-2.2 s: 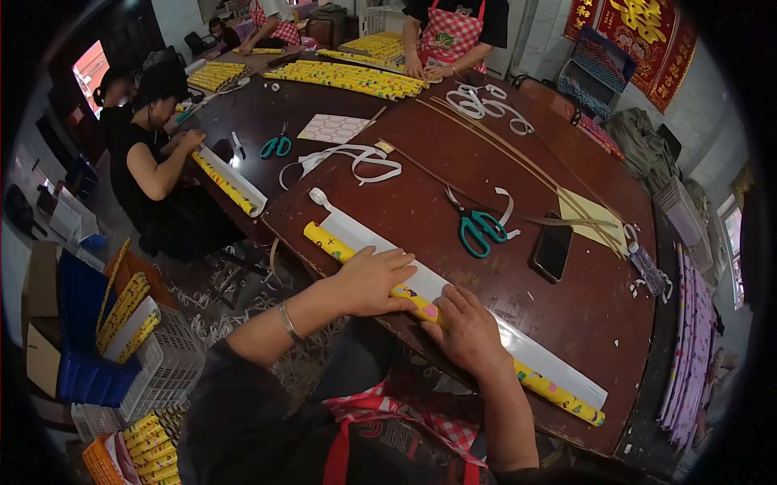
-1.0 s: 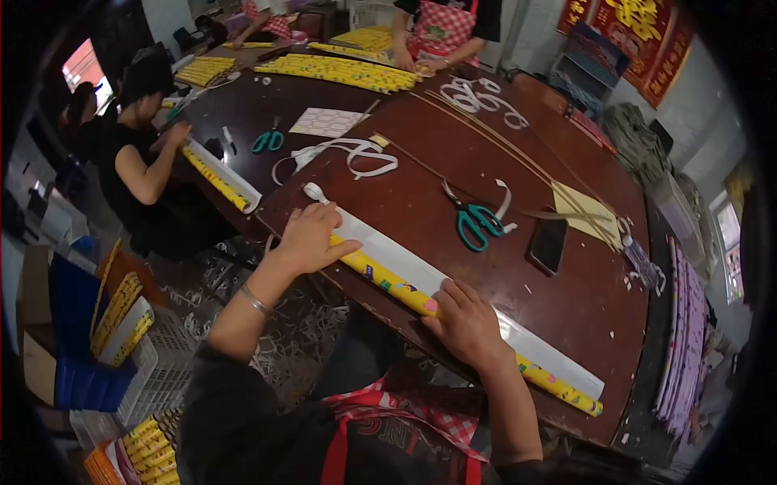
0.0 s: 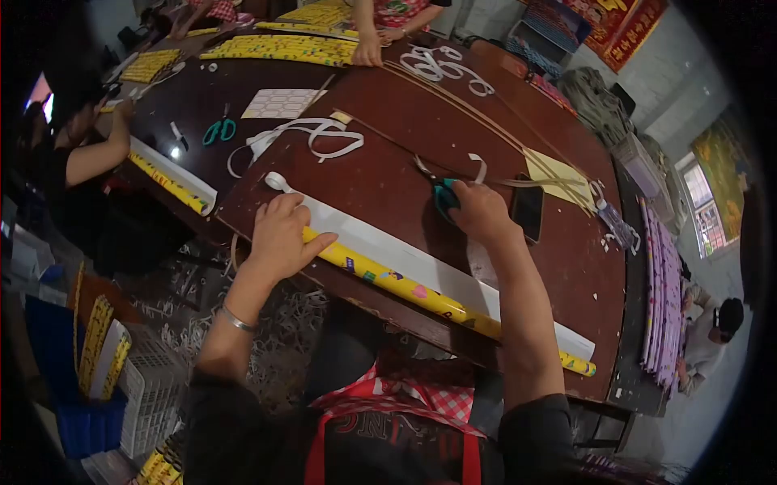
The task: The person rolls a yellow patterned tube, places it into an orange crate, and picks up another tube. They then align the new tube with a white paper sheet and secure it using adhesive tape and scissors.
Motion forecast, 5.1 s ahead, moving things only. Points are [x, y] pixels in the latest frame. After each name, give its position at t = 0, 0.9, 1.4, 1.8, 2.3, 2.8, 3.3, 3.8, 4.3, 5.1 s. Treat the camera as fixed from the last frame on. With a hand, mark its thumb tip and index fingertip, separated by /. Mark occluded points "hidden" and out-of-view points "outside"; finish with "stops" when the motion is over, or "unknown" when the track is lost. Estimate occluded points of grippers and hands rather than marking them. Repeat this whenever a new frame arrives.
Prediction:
yellow patterned paper tube with white flap: [415, 286] [390, 271] [396, 275] [396, 275] [396, 275] [396, 275] [394, 272] [385, 271] stops
teal-handled scissors: [441, 188] [375, 193] [376, 196] [375, 195] [375, 197] [377, 202] [375, 203] [366, 183] [347, 167] [346, 157]
left hand: [327, 238]/[302, 223] [335, 239]/[306, 224] [253, 179]/[247, 166] [275, 179]/[273, 168] [264, 179]/[261, 177] [272, 199]/[262, 182] [335, 260]/[334, 245] [329, 255]/[325, 246] stops
right hand: [454, 212]/[461, 196] [396, 229]/[387, 199] [397, 230]/[387, 199] [396, 232]/[389, 199] [396, 235]/[389, 202] [396, 234]/[388, 205] [390, 234]/[385, 207] [390, 208]/[380, 177] [372, 175]/[354, 147] [369, 172]/[352, 144]

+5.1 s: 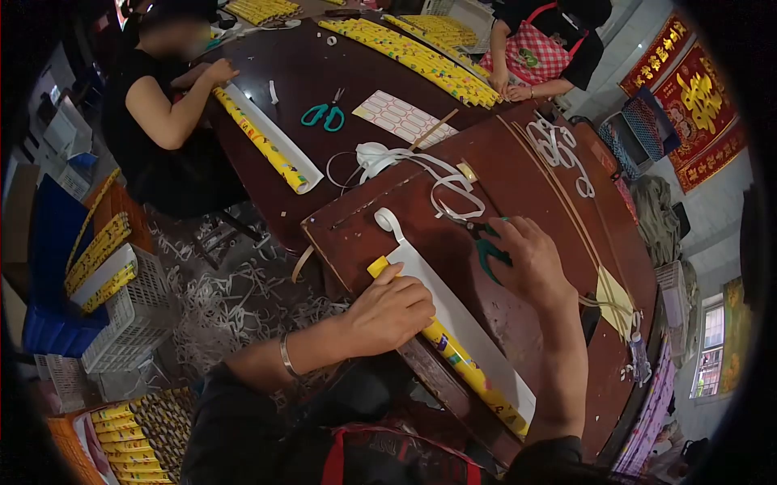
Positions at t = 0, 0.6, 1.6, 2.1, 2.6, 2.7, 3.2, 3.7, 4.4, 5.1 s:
yellow patterned paper tube with white flap: [466, 356] [464, 353] [452, 318] [437, 308] [430, 311] [427, 311] stops
teal-handled scissors: [478, 235] [469, 225] [457, 223] [460, 224] [452, 228] [454, 226] [454, 229] [447, 233] [441, 234] [440, 230]
small white tape roll: [385, 219] [385, 219] [378, 220] [380, 234] [378, 243] stops
left hand: [424, 324]/[427, 318] [419, 314]/[416, 305] [400, 228]/[396, 204] [401, 237]/[395, 225] [396, 247]/[391, 230] [395, 248]/[388, 232] stops
right hand: [492, 260]/[492, 227] [487, 244]/[479, 215] [482, 220]/[471, 203] [485, 222]/[466, 203] [480, 221]/[457, 200] [480, 220]/[456, 199] [471, 221]/[458, 202] [468, 224]/[449, 208] [464, 218]/[440, 203] [459, 213]/[442, 202]

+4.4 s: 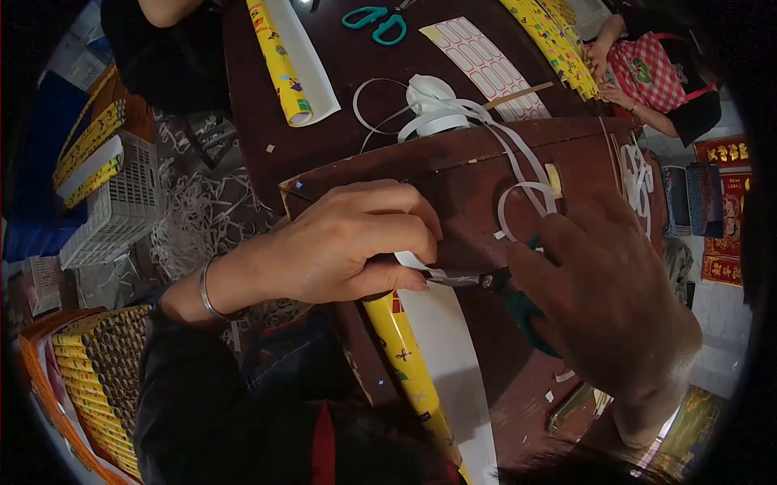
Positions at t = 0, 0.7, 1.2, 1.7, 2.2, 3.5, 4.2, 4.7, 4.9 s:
yellow patterned paper tube with white flap: [422, 388] [422, 389] [421, 390] [420, 391] [419, 392] [428, 415] [446, 441] [458, 483] [452, 477]
teal-handled scissors: [498, 281] [499, 277] [497, 281] [494, 286] [493, 288] [522, 296] stops
small white tape roll: [404, 257] [407, 256] [409, 256] [412, 257] [413, 256] hidden hidden [564, 330] [564, 330]
left hand: [416, 288]/[414, 263] [415, 289]/[414, 261] [414, 287]/[417, 261] [413, 286]/[416, 260] [416, 284]/[418, 258] [402, 248]/[425, 239] [543, 316]/[559, 311] [478, 447]/[496, 438] [442, 426]/[442, 418]
right hand: [548, 291]/[528, 254] [546, 285]/[533, 257] [542, 288]/[526, 262] [540, 292]/[524, 267] [533, 298]/[535, 287] [447, 457]/[455, 428] [421, 441]/[440, 420] [419, 433]/[438, 418] [417, 439]/[441, 433]

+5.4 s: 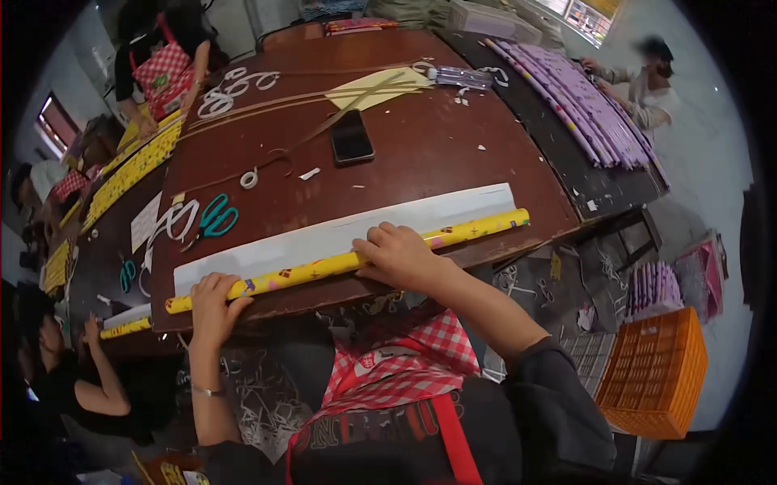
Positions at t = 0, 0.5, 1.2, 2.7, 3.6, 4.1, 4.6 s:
yellow patterned paper tube with white flap: [345, 258] [357, 253] [383, 246] [383, 245] [383, 248] [385, 244] [380, 249]
left hand: [249, 301]/[236, 281] [278, 265]/[274, 244] [466, 193]/[460, 189] [464, 199]/[462, 195] [440, 208]/[428, 202] [443, 197]/[432, 198] [440, 177]/[427, 173]
right hand: [365, 274]/[357, 245] [407, 260]/[415, 239] [408, 259]/[415, 240] [478, 197]/[481, 174] [488, 190]/[492, 192] [496, 196]/[500, 193] [476, 226]/[481, 215]

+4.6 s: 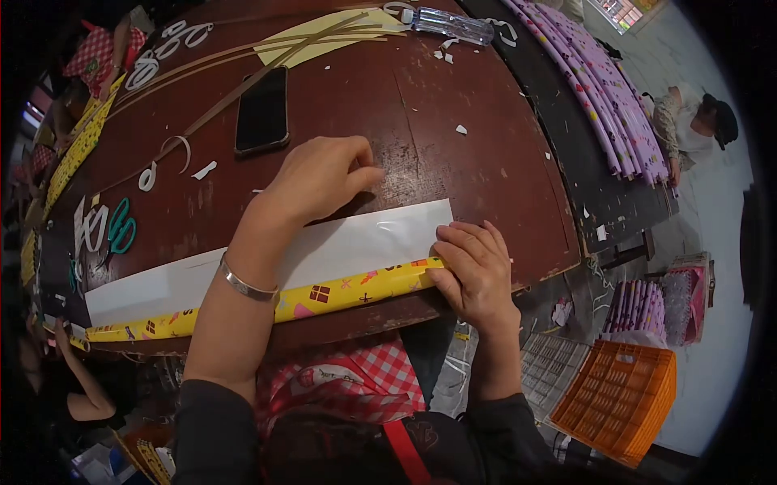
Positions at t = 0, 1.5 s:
left hand: [381, 182]/[363, 172] [415, 213]/[393, 195]
right hand: [427, 271]/[440, 249] [409, 284]/[432, 244]

